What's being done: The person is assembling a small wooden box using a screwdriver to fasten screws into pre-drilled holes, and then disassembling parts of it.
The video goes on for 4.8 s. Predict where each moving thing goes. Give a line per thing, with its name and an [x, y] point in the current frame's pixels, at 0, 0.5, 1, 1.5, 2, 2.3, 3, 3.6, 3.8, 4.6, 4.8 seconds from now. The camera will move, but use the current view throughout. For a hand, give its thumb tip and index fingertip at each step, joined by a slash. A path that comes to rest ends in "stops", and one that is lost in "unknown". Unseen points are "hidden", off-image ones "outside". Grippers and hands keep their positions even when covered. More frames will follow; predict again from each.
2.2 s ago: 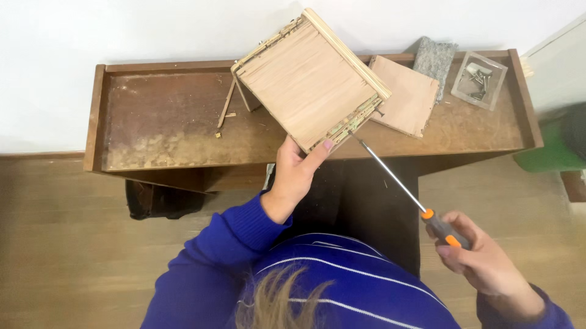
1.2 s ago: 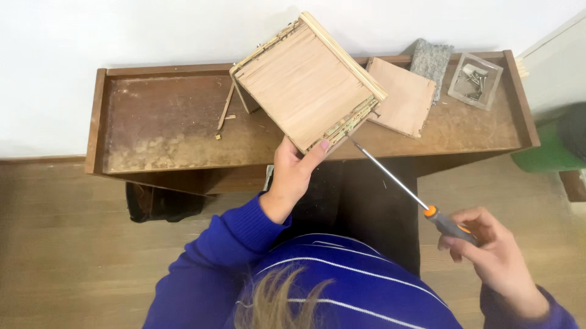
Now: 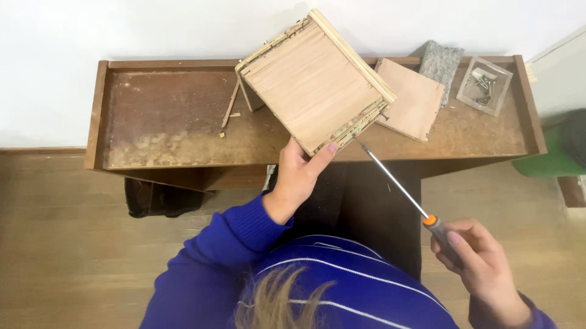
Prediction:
small wooden box: [314, 83] [314, 85] [311, 85] [312, 86] [312, 80] [300, 80] [294, 78] [293, 76] [293, 78] [297, 74] [301, 75]
screwdriver with gray and orange handle: [417, 206] [417, 210] [420, 205] [428, 200] [450, 181] [472, 161] [475, 144] [460, 152] [473, 145] [468, 157] [465, 177]
metal screw: [358, 140] [357, 140] [354, 139] [360, 138] [352, 116] [345, 95] [345, 88] [344, 84] [344, 89] [354, 91] [362, 103]
metal screw: [385, 117] [384, 116] [381, 117] [383, 113] [384, 91] [370, 68] [366, 61] [363, 57] [364, 62] [369, 63] [376, 73]
left hand: [333, 146]/[324, 124] [334, 146]/[325, 125] [331, 146]/[322, 126] [337, 160]/[324, 125] [325, 119]/[321, 95] [307, 104]/[304, 77] [303, 96]/[300, 72] [302, 94]/[300, 72] [301, 96]/[298, 72] [309, 101]/[308, 80] [319, 114]/[315, 91]
right hand: [451, 237]/[441, 235] [449, 226]/[434, 240] [444, 249]/[456, 233] [455, 230]/[467, 232] unknown

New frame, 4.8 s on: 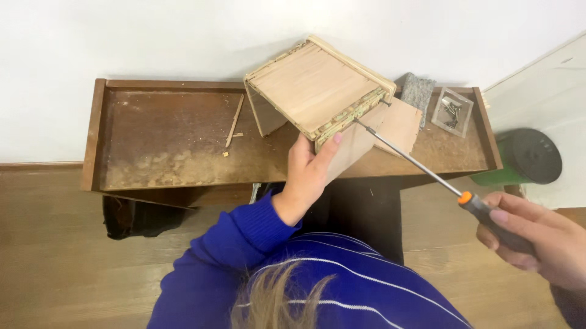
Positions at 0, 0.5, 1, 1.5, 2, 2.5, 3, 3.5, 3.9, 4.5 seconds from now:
small wooden box: [319, 101] [323, 110] [325, 113] [325, 115] [321, 112] [321, 113] [320, 114] [323, 115] [321, 110] [324, 104]
screwdriver with gray and orange handle: [451, 189] [429, 208] [412, 231] [410, 226] [413, 222] [407, 229] [411, 225] [402, 227] [400, 228] [402, 222]
metal screw: [361, 123] [360, 158] [361, 165] [362, 161] [361, 163] [361, 165] [360, 166] [358, 163] hidden hidden
metal screw: [386, 102] [386, 142] [387, 146] [386, 147] [383, 146] stops
left hand: [337, 136]/[329, 114] [341, 169]/[333, 147] [341, 173]/[334, 151] [342, 175]/[331, 151] [336, 174]/[331, 161] [336, 177]/[335, 159] [334, 176]/[333, 157] [324, 181]/[310, 170] [358, 166]/[356, 170] [358, 174]/[355, 174]
right hand: [489, 218]/[467, 214] [450, 233]/[462, 223] [440, 254]/[420, 262] [435, 264]/[433, 253] [424, 251]/[434, 248] [428, 270]/[417, 255] [438, 250]/[431, 244] [425, 264]/[423, 254] [417, 267]/[427, 253] [431, 248]/[425, 247]

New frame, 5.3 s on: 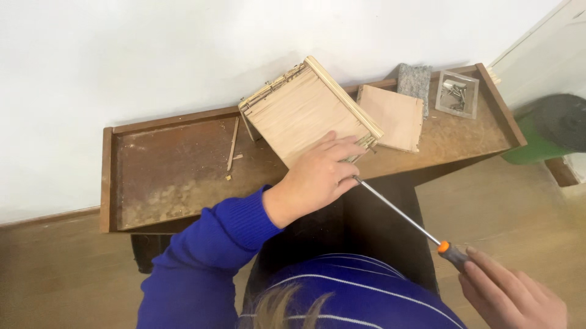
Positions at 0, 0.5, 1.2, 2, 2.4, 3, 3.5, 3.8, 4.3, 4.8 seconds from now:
screwdriver with gray and orange handle: [428, 236] [421, 240] [421, 241] [422, 240] [419, 241] [430, 242] [415, 244] [412, 245] [428, 239] [411, 242]
metal screw: hidden hidden [346, 174] [346, 179] [353, 182] [354, 183] [354, 180] [352, 178] [352, 174] [352, 173]
left hand: [358, 182]/[352, 180] [359, 180]/[353, 182] [334, 176]/[333, 162] [313, 180]/[305, 155] [317, 182]/[309, 158] [317, 182]/[310, 160] [322, 182]/[314, 157] stops
right hand: [470, 265]/[471, 262] [451, 282]/[452, 269] [454, 284]/[453, 266] [448, 277]/[455, 266] [448, 270]/[443, 266] [466, 281]/[466, 263] [449, 263]/[430, 267] [450, 267]/[428, 269] [459, 280]/[464, 266] [443, 262]/[420, 268]

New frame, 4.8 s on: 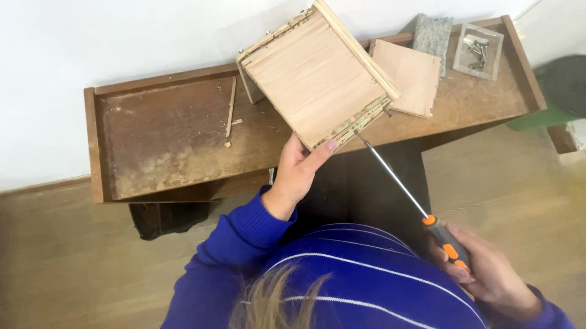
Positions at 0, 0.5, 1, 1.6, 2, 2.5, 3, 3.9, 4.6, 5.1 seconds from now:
screwdriver with gray and orange handle: [418, 207] [453, 188] [448, 181] [453, 179] [440, 183] [440, 178] [445, 172] [440, 174] [439, 174] [435, 176]
metal screw: [388, 112] [385, 113] [383, 115] [382, 113] [382, 114] [380, 113] [380, 114] [377, 115] stops
right hand: [451, 227]/[427, 232] [479, 226]/[484, 209] [469, 214]/[481, 199] [480, 209]/[497, 208] [472, 217]/[465, 213] [486, 206]/[469, 210] [498, 206]/[479, 206] [495, 206]/[469, 205] [501, 199]/[470, 216] [474, 224]/[472, 216]

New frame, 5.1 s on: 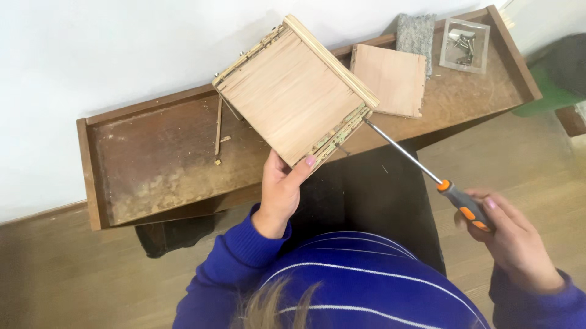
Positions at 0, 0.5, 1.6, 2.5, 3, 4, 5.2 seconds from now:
small wooden box: [294, 93] [292, 93] [285, 97] [283, 100] [282, 99] stops
screwdriver with gray and orange handle: [432, 175] [428, 176] [439, 159] [434, 160] [429, 163] [419, 189] [424, 188]
metal screw: [366, 121] [364, 119] [360, 115] [356, 117] [354, 116] [356, 111] [359, 110]
left hand: [311, 158]/[299, 133] [311, 158]/[299, 130] [338, 173]/[326, 139] [321, 160]/[320, 145] [321, 161]/[319, 145] [324, 162]/[321, 142] [328, 161]/[324, 142]
right hand: [475, 223]/[473, 215] [480, 198]/[447, 212] [474, 186]/[490, 180] [466, 182]/[470, 171] [462, 197]/[466, 180] [445, 214]/[450, 200] [455, 213]/[458, 202]

